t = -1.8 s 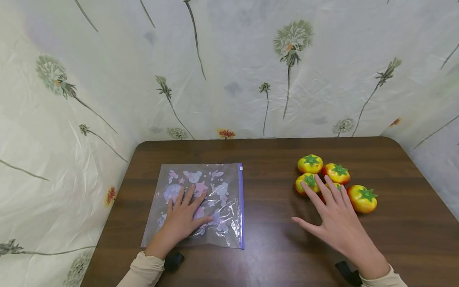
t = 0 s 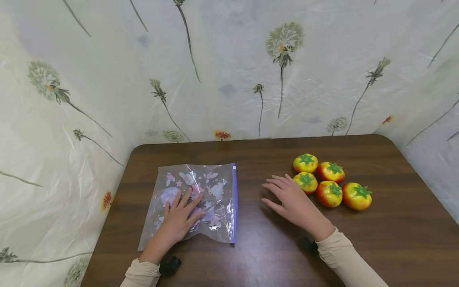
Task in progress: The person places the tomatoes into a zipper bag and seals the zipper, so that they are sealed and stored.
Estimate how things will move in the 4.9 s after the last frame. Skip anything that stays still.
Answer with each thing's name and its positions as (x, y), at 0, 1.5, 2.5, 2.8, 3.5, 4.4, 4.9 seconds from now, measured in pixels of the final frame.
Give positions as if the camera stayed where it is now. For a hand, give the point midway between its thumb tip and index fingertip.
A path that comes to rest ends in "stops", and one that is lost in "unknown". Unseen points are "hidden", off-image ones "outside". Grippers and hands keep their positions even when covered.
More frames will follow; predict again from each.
right hand: (271, 192) (241, 181) stops

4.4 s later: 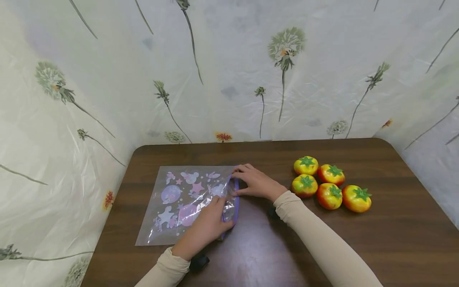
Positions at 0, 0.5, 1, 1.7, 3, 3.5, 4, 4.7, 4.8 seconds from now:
yellow-red tomato with green top: (304, 186) (304, 186) (304, 186) (304, 186) (304, 186) (305, 185) (304, 186) (292, 181) (290, 181)
right hand: (240, 185) (242, 184) (244, 182) (246, 186) (310, 181) (310, 182) (309, 182) (299, 181) (297, 181)

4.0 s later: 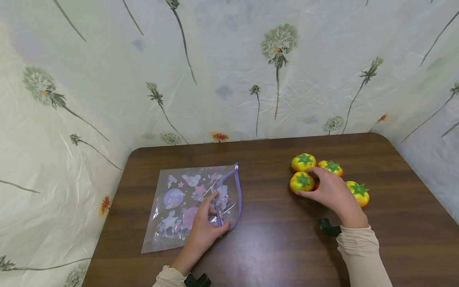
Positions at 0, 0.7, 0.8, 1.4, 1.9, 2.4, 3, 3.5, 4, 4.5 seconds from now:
yellow-red tomato with green top: (302, 183) (290, 179) (288, 179) (272, 182) (251, 188) (235, 190) (227, 191) (226, 192) (220, 190) (216, 188)
right hand: (307, 180) (296, 179) (294, 179) (279, 181) (260, 187) (244, 189) (236, 190) (240, 190) (233, 189) (231, 188)

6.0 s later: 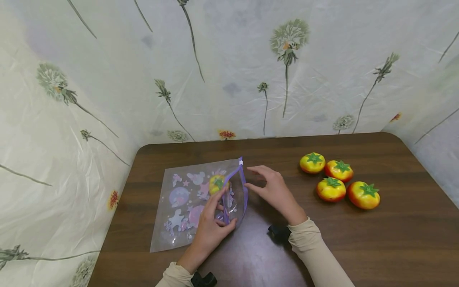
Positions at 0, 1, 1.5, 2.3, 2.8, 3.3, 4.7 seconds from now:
yellow-red tomato with green top: (312, 163) (312, 163) (312, 164) (306, 164) (292, 165) (276, 170) (239, 192)
right hand: (255, 176) (314, 158) (317, 160) (313, 161) (299, 162) (284, 167) (248, 189)

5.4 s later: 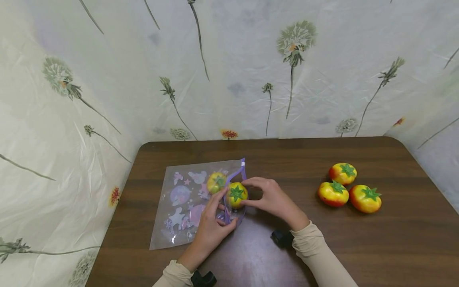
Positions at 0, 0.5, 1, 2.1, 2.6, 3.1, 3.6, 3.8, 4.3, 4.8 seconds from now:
yellow-red tomato with green top: (237, 195) (232, 192) (231, 193) (219, 190) stops
right hand: (249, 192) (244, 191) (247, 191) (238, 189) (237, 191) (237, 191) (250, 189) (259, 186) (289, 178) (333, 175)

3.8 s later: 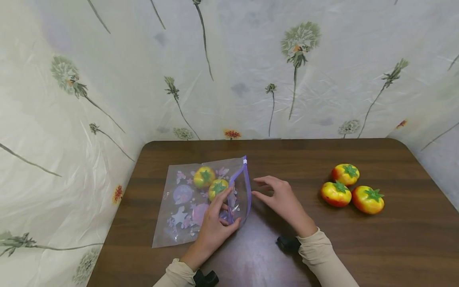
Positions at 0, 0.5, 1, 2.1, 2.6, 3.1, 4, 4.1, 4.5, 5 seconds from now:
yellow-red tomato with green top: (336, 194) (336, 194) (336, 194) (316, 185) (313, 188) (310, 188) (288, 190) (285, 189) (273, 190) (259, 190)
right hand: (261, 186) (292, 178) (336, 176) (322, 181) (318, 183) (317, 183) (296, 186) (293, 186) (283, 188) (269, 188)

